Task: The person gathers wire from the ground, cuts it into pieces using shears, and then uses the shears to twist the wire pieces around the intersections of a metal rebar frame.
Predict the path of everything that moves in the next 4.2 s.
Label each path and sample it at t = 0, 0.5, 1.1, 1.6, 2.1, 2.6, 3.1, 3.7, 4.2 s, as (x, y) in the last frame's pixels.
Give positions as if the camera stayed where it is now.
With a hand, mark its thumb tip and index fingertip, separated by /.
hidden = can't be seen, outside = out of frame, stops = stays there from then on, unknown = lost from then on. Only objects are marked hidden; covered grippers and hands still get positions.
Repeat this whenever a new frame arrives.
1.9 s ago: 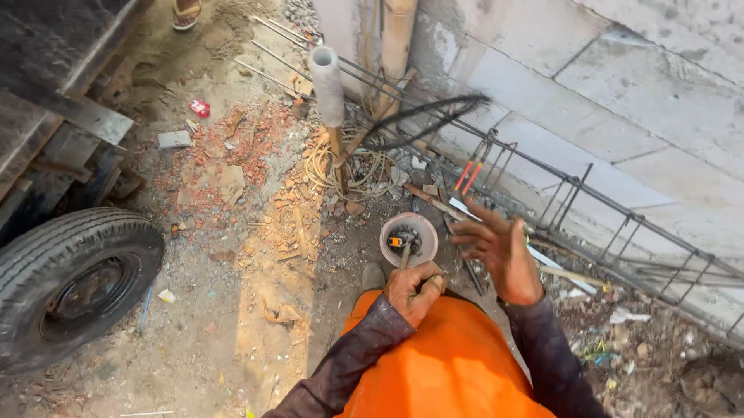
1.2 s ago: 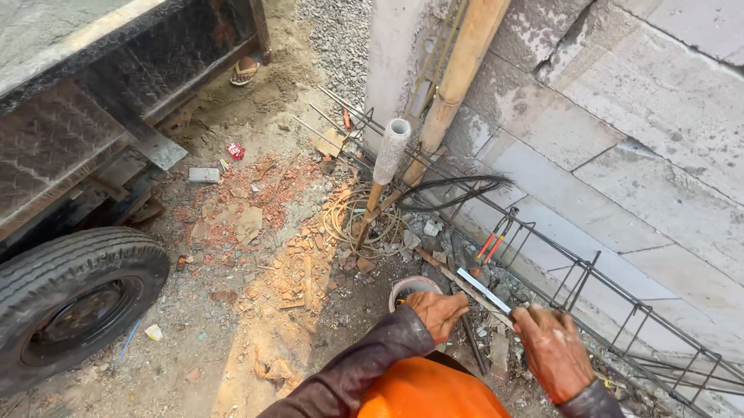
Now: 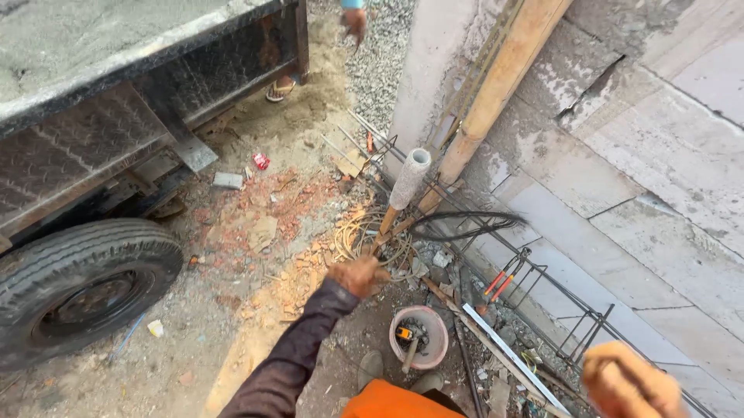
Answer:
thin piece of tie wire: hidden hidden hidden (534, 370) hidden hidden hidden hidden (662, 390)
left hand: (388, 274)/(370, 273) (342, 217)/(331, 226) (509, 352)/(506, 319) (533, 372)/(529, 361) (584, 382)/(579, 376) (664, 396)/(661, 394) (663, 386)/(652, 378) (669, 377)/(661, 370) (642, 393)/(635, 387)
right hand: (610, 376)/(604, 370) (505, 412)/(497, 379) unknown

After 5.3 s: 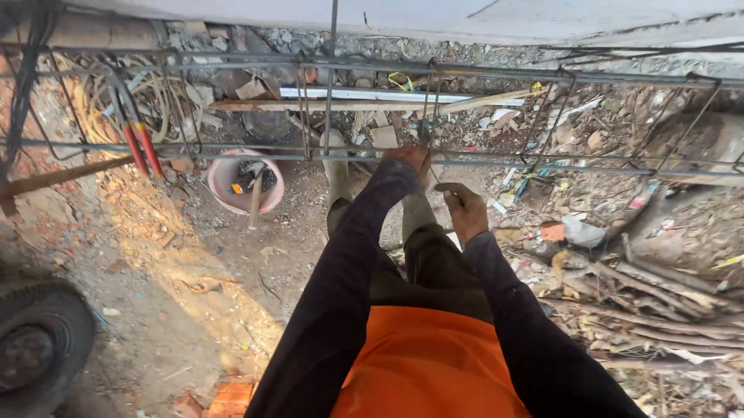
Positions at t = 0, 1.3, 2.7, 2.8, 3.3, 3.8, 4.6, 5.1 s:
thin piece of tie wire: (434, 175) (439, 152) (440, 207) (439, 203) (430, 198) (436, 174) (403, 185) (381, 192)
left hand: (433, 158)/(425, 161) (440, 163)/(430, 161) (439, 169)/(426, 161) (440, 170)/(426, 164) (436, 170)/(425, 162) (443, 168)/(426, 166) (315, 189)/(312, 180) (164, 142)/(129, 122)
right hand: (445, 192)/(439, 186) (447, 161)/(454, 154) (466, 293)/(446, 273) (477, 283)/(446, 275) (501, 228)/(504, 221) (431, 182)/(432, 177) (431, 179)/(426, 180) (423, 185)/(428, 176)

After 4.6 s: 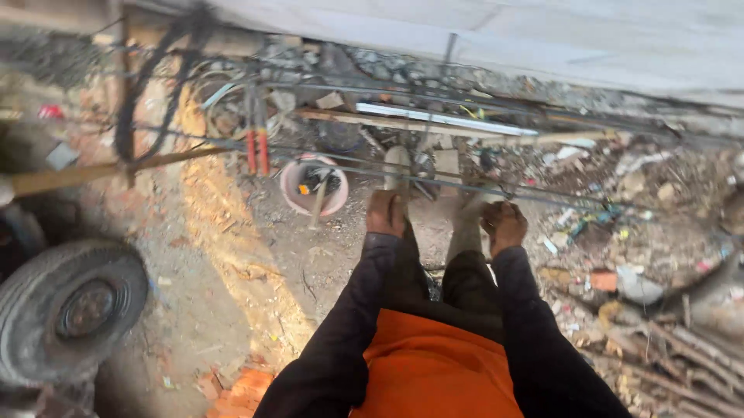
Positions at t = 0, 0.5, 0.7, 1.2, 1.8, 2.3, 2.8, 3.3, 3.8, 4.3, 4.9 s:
red-handled wire shears: (256, 130) (243, 122) (285, 140) (439, 293) (529, 265) (516, 271) (509, 278) (503, 299) (526, 276) (569, 251) (570, 219)
thin piece of tie wire: (478, 205) (456, 209) hidden hidden hidden (509, 221) (494, 234) (477, 287) (497, 309) (515, 234) (529, 177)
left hand: (395, 199)/(394, 189) (260, 142)/(235, 122) (308, 156)/(293, 141) (441, 293)/(436, 265) (425, 287)/(428, 274) (470, 255)/(465, 233) (471, 274)/(471, 271) (465, 336)/(464, 336) (500, 349)/(497, 334) (520, 329)/(513, 322) (543, 182)/(532, 176)
right hand: (506, 202)/(499, 202) (502, 207)/(508, 199) (478, 218)/(482, 210) (442, 254)/(442, 248) (513, 266)/(515, 257) (502, 265)/(506, 245) (488, 265)/(509, 256) (497, 263)/(488, 266) (501, 268)/(525, 263) (564, 236)/(545, 251) (548, 227)/(549, 229)

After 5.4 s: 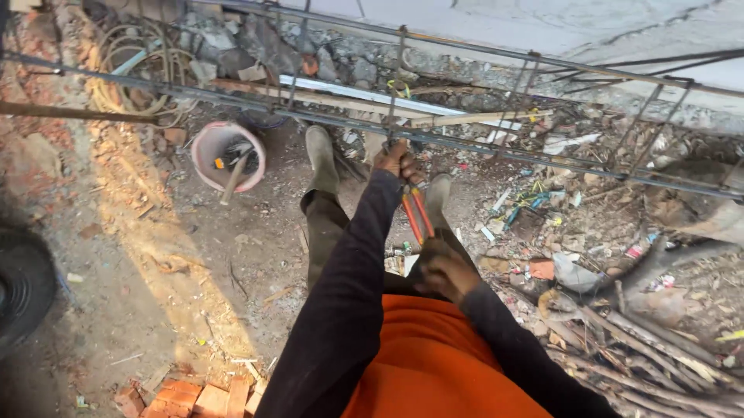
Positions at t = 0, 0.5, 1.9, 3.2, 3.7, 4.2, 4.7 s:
red-handled wire shears: (412, 195) (411, 192) (425, 162) (426, 193) (419, 203) (389, 207) (369, 261)
thin piece of tie wire: (392, 142) (386, 139) (406, 141) (411, 146) hidden hidden hidden
left hand: (403, 138)/(400, 152) (400, 137)/(395, 149) (418, 148)/(416, 156) (421, 153)/(406, 153) (398, 180)/(398, 167) (358, 261)/(357, 249) (313, 351)/(319, 328)
right hand: (436, 261)/(436, 234) (598, 270)/(614, 272) (427, 203)/(423, 205) (432, 201)/(420, 224) (410, 224)/(407, 209) (387, 294)/(390, 272) (339, 390)/(333, 328)

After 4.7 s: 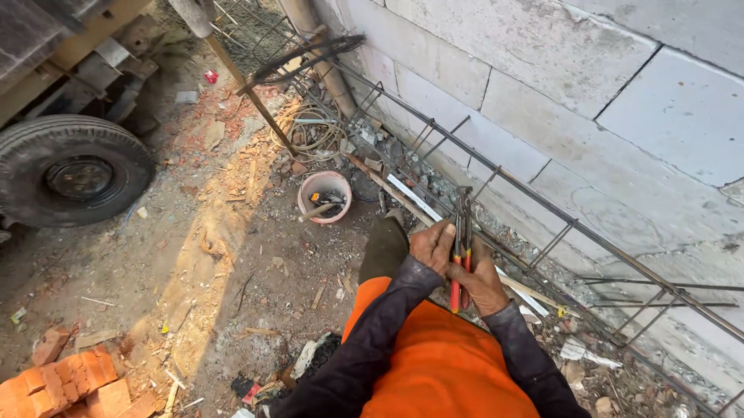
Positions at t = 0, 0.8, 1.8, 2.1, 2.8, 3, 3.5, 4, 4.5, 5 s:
red-handled wire shears: (462, 250) (559, 271) (522, 238) (554, 211) stops
thin piece of tie wire: hidden hidden hidden (526, 256) (580, 309) (579, 288) (586, 265) (581, 269) (569, 285) (587, 279)
left hand: (452, 227)/(451, 227) (480, 228)/(485, 239) (476, 232)/(475, 234) (527, 263)/(525, 255) (571, 306)/(566, 304) (574, 284)/(564, 294) (570, 273)/(571, 269) (574, 275)/(573, 276) (561, 283)/(561, 289) (559, 274)/(556, 278)
right hand: (446, 266)/(455, 236) (591, 251)/(576, 260) (509, 230)/(500, 227) (544, 236)/(525, 241) (588, 314)/(577, 315) (589, 297)/(587, 294) (598, 261)/(594, 261) (590, 273)/(591, 258) (588, 281)/(585, 286) (638, 291)/(627, 292)

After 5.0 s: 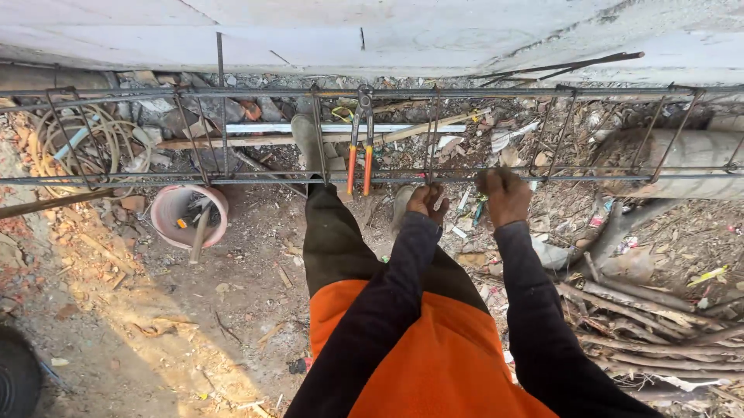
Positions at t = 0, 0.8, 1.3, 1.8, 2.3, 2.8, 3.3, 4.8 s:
red-handled wire shears: (362, 142) (362, 142) (362, 142) (362, 142) (362, 142) (362, 142) (362, 142) (474, 235)
thin piece of tie wire: (448, 181) (450, 172) (477, 182) (453, 213) (430, 250) (450, 186) (458, 182) (446, 181)
left hand: (425, 187)/(426, 192) (430, 185)/(429, 189) (431, 179)/(430, 187) (432, 179)/(436, 181) (435, 187)/(434, 184) (445, 192)/(442, 187) (446, 193)/(455, 179) (427, 198)/(426, 182)
right hand: (490, 171)/(483, 174) (458, 169)/(478, 172) (513, 194)/(515, 183) (504, 293)/(501, 289) (445, 188)/(446, 184) (456, 190)/(459, 187) (452, 193)/(461, 190) (472, 246)/(479, 224)

